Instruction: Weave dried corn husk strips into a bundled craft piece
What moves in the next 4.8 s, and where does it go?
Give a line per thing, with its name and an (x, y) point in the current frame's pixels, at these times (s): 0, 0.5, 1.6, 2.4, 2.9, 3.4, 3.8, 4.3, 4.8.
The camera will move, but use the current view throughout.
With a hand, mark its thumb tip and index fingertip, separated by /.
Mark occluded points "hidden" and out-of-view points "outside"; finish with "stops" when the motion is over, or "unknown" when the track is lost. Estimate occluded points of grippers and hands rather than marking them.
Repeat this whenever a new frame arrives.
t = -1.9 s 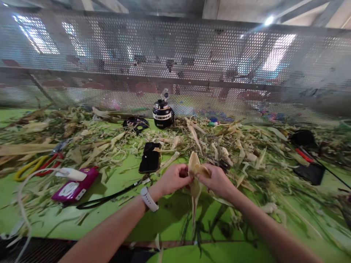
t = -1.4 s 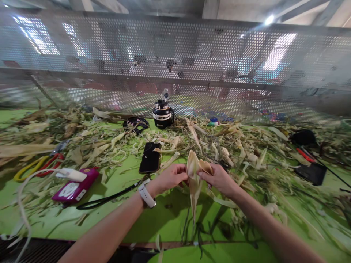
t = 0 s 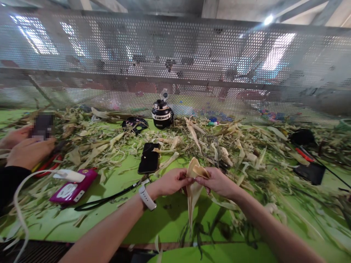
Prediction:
dried corn husk bundle: (194, 180) (194, 183) (230, 151) (196, 180) (196, 181) (195, 183) stops
left hand: (197, 180)/(198, 183) (195, 183)/(196, 188) (164, 144)/(165, 147) (199, 180)/(193, 178) (196, 181)/(192, 176) (196, 184)/(194, 186) (196, 184)/(192, 187) (197, 185)/(192, 188) (193, 184)/(191, 189)
right hand: (193, 180)/(199, 183) (199, 182)/(202, 186) (221, 156)/(226, 160) (193, 175)/(199, 180) (193, 177)/(200, 183) (194, 183)/(199, 186) (201, 187)/(200, 189) (199, 187)/(200, 188) (200, 184)/(200, 187)

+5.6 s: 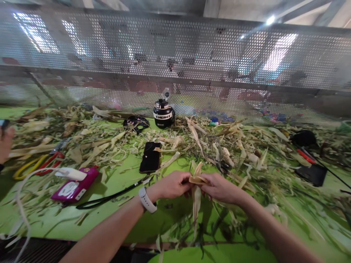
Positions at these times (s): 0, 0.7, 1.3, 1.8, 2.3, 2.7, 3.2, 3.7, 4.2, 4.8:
dried corn husk bundle: (197, 185) (197, 184) (197, 186) (197, 181) (258, 144) (205, 166) (202, 170) (201, 169) (198, 170) (217, 170)
narrow corn husk strip: hidden hidden hidden hidden (138, 137) (192, 183) (184, 171) hidden hidden hidden
left hand: (196, 186)/(193, 190) (195, 184)/(198, 191) (198, 186)/(201, 193) (190, 181)/(190, 186) (144, 135)/(145, 140) (196, 177)/(199, 180) (189, 169)/(186, 175) (198, 169)/(196, 174) (193, 165)/(192, 173) (199, 172)/(200, 175)
right hand: (204, 188)/(202, 190) (202, 187)/(202, 189) (198, 187)/(199, 190) (200, 184)/(200, 185) (244, 146)/(247, 152) (196, 172)/(203, 176) (201, 174)/(209, 175) (198, 169)/(204, 173) (194, 174)/(195, 179) (215, 154)/(204, 156)

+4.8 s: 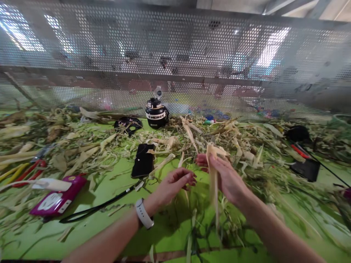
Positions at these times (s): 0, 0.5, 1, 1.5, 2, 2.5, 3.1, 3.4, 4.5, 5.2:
dried corn husk bundle: (213, 172) (194, 184) (190, 183) (192, 181) (192, 184) (326, 174) (216, 178) (197, 186) (190, 201) (191, 207)
left hand: (194, 176)/(195, 178) (193, 176)/(193, 182) (190, 175)/(191, 180) (194, 180)/(189, 186) (192, 182)/(191, 189) (173, 162)/(171, 167) (211, 165)/(208, 158) (205, 183)/(196, 183) (193, 195)/(189, 201) (191, 198)/(186, 205)
right hand: (210, 156)/(199, 158) (197, 171)/(196, 170) (194, 178)/(194, 178) (192, 177)/(195, 179) (194, 180)/(195, 184) (292, 145)/(274, 159) (217, 166)/(214, 165) (201, 177)/(202, 173) (190, 196)/(192, 198) (192, 197)/(194, 204)

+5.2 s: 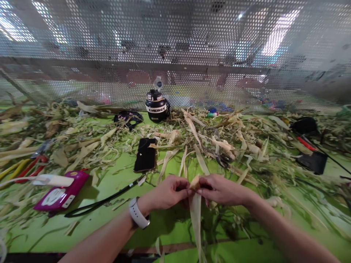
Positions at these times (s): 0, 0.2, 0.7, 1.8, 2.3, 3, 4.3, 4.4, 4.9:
dried corn husk bundle: (195, 201) (195, 196) (196, 198) (294, 129) (196, 180) (200, 175) (205, 140) (206, 135) (188, 168)
left hand: (196, 193)/(191, 199) (192, 190)/(190, 198) (193, 190)/(188, 198) (149, 143)/(148, 146) (192, 174)/(189, 178) (199, 193)/(203, 191) (183, 167)/(182, 167) (183, 160)/(182, 163) (194, 164)/(194, 167)
right hand: (197, 192)/(198, 198) (199, 189)/(203, 196) (197, 188)/(202, 196) (283, 130)/(280, 137) (201, 179)/(202, 178) (194, 173)/(201, 163) (211, 156)/(208, 158) (213, 152)/(210, 156) (206, 166)/(202, 170)

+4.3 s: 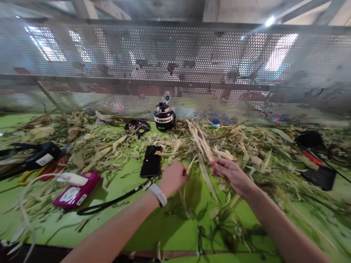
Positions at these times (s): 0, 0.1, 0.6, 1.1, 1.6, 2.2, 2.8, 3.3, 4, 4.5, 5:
dried corn husk bundle: (206, 148) (208, 144) (190, 175) (250, 137) (218, 152) (210, 152) (205, 152) (201, 153) (210, 157) (210, 157) (201, 177)
left hand: (185, 174)/(185, 175) (186, 167)/(184, 170) (195, 171)/(196, 174) (175, 151)/(177, 148) (215, 176)/(212, 177) (208, 172)/(207, 172) (207, 173)/(203, 172) (204, 170)/(200, 171) (210, 177)/(207, 177) (207, 172)/(204, 174) (201, 180)/(204, 185)
right hand: (212, 163)/(209, 166) (214, 160)/(211, 164) (207, 173)/(203, 178) (243, 146)/(239, 148) (216, 160)/(212, 163) (210, 165)/(206, 166) (210, 164)/(205, 158) (212, 162)/(208, 161) (207, 165)/(205, 166) (217, 159)/(218, 155) (203, 179)/(199, 182)

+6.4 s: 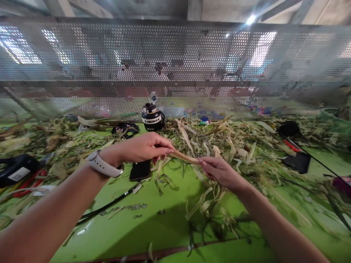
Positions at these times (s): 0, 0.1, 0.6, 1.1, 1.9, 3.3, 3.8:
dried corn husk bundle: (184, 157) (183, 156) (182, 152) (192, 148) (180, 154) (155, 138) (183, 144)
left hand: (171, 153)/(175, 156) (166, 153)/(169, 152) (167, 139)/(170, 135) (191, 162)/(191, 160) (191, 164)/(192, 164) (165, 151)/(166, 149) (189, 162)/(190, 163)
right hand: (201, 162)/(193, 166) (199, 164)/(193, 169) (196, 167)/(197, 172) (195, 161)/(196, 166) (189, 168)/(193, 175) (202, 181)/(200, 178) (195, 166)/(197, 169)

